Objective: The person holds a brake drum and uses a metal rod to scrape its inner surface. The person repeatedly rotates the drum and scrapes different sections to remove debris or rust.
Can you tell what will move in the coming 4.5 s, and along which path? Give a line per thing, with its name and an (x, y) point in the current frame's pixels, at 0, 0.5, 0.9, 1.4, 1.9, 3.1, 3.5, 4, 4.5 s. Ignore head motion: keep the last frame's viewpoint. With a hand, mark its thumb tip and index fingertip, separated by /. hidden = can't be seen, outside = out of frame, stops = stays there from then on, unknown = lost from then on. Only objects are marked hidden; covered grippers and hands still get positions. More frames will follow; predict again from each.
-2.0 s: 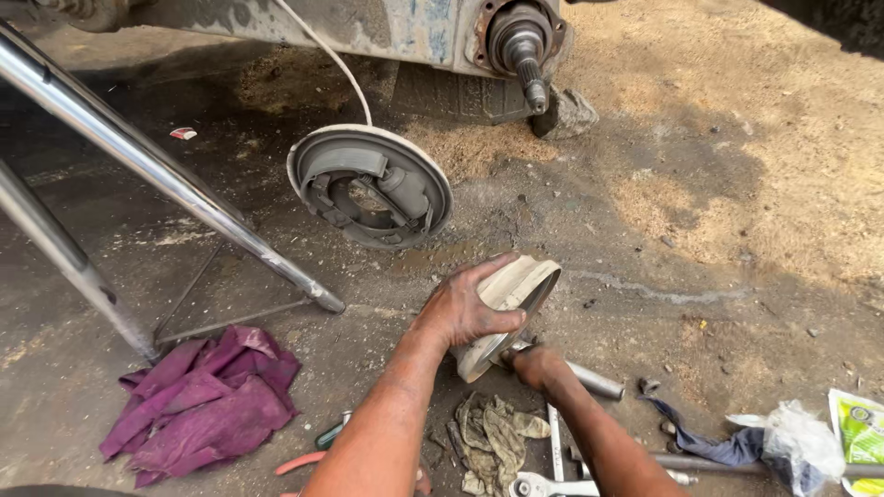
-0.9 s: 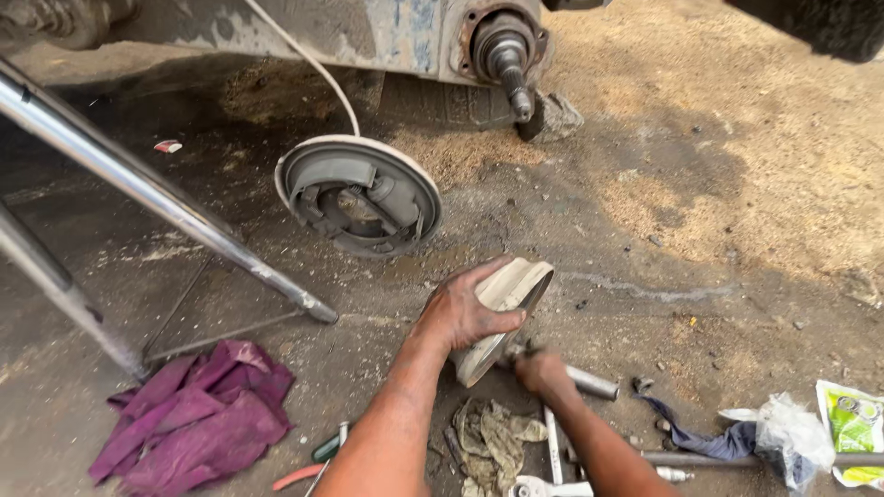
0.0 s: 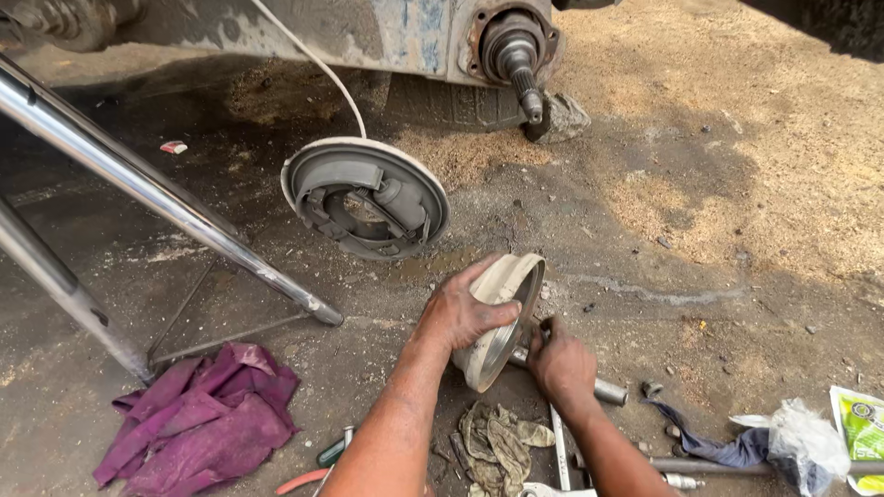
beige metal brake drum: (501, 319) (499, 321) (501, 318) (504, 314) (514, 332) (506, 343) (477, 324) (481, 315) (488, 319)
small dark metal scraping rod: (536, 331) (533, 342) (557, 326) (537, 333) (572, 372) (550, 291) (516, 343) (511, 336) (486, 384)
left hand: (521, 317)/(496, 253) (519, 316)/(494, 256) (520, 318)/(496, 257) (524, 316)/(501, 253) (538, 371)/(515, 268) (509, 386)/(490, 263) (489, 328)/(460, 240) (495, 325)/(475, 235) (512, 333)/(484, 243)
right hand: (539, 330)/(547, 332) (524, 351)/(532, 353) (541, 331)/(552, 335) (533, 349)/(538, 356) (576, 329)/(562, 345) (543, 273)/(539, 291) (515, 339)/(524, 347) (507, 337)/(512, 344) (484, 384)/(487, 395)

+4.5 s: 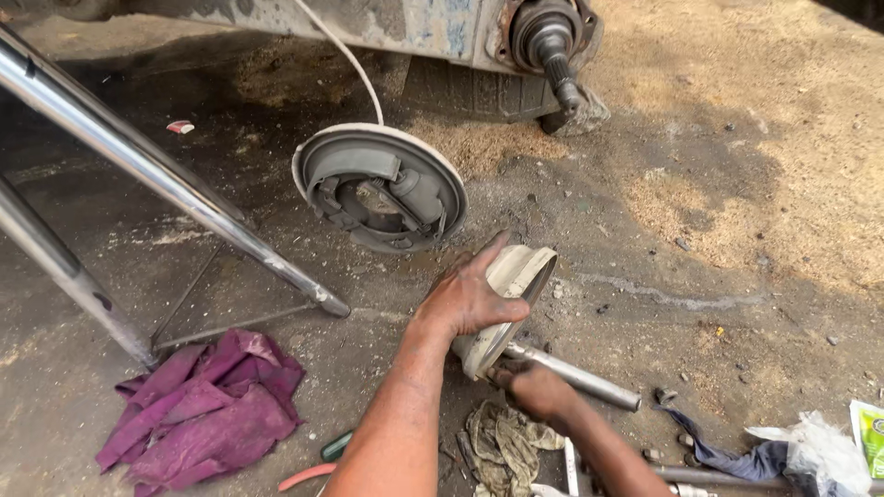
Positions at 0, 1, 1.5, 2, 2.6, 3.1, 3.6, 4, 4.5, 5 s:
beige metal brake drum: (506, 308) (520, 315) (509, 319) (506, 326) (506, 316) (493, 316) (496, 318) (505, 316) stops
small dark metal scraping rod: (499, 373) (511, 360) (479, 382) (470, 393) (500, 370) (522, 347) (534, 332) (549, 304) (548, 321) (537, 336)
left hand: (531, 322)/(503, 229) (535, 336)/(530, 246) (521, 333)/(513, 243) (518, 337)/(519, 245) (511, 328)/(504, 243) (494, 322)/(481, 240) (501, 321)/(486, 245) (514, 324)/(501, 246) stops
right hand: (497, 373)/(500, 384) (502, 366)/(506, 368) (493, 391)/(488, 407) (479, 375)/(472, 395) (486, 373)/(490, 388) (505, 357)/(529, 376) (525, 332)/(534, 342) (538, 307)/(548, 312) (540, 312)/(544, 312) (526, 328)/(535, 340)

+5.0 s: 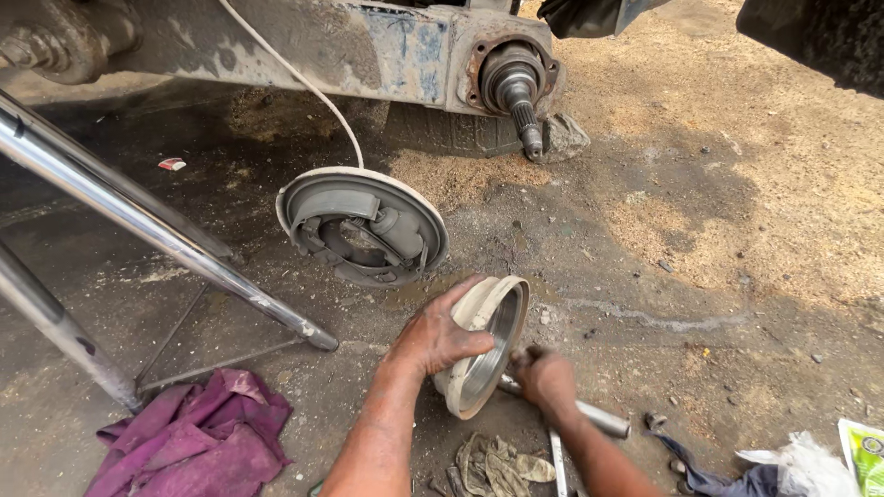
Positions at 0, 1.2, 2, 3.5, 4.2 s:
small dark metal scraping rod: (519, 362) (499, 385) (531, 384) (539, 305) (537, 314)
left hand: (489, 357)/(473, 279) (492, 359)/(481, 278) (514, 347)/(490, 285) (505, 336)/(482, 288) (497, 344)/(479, 289)
right hand: (508, 355)/(519, 366) (494, 391)/(494, 403) (513, 346)/(508, 361) (548, 311)/(548, 301) (541, 335)/(546, 334)

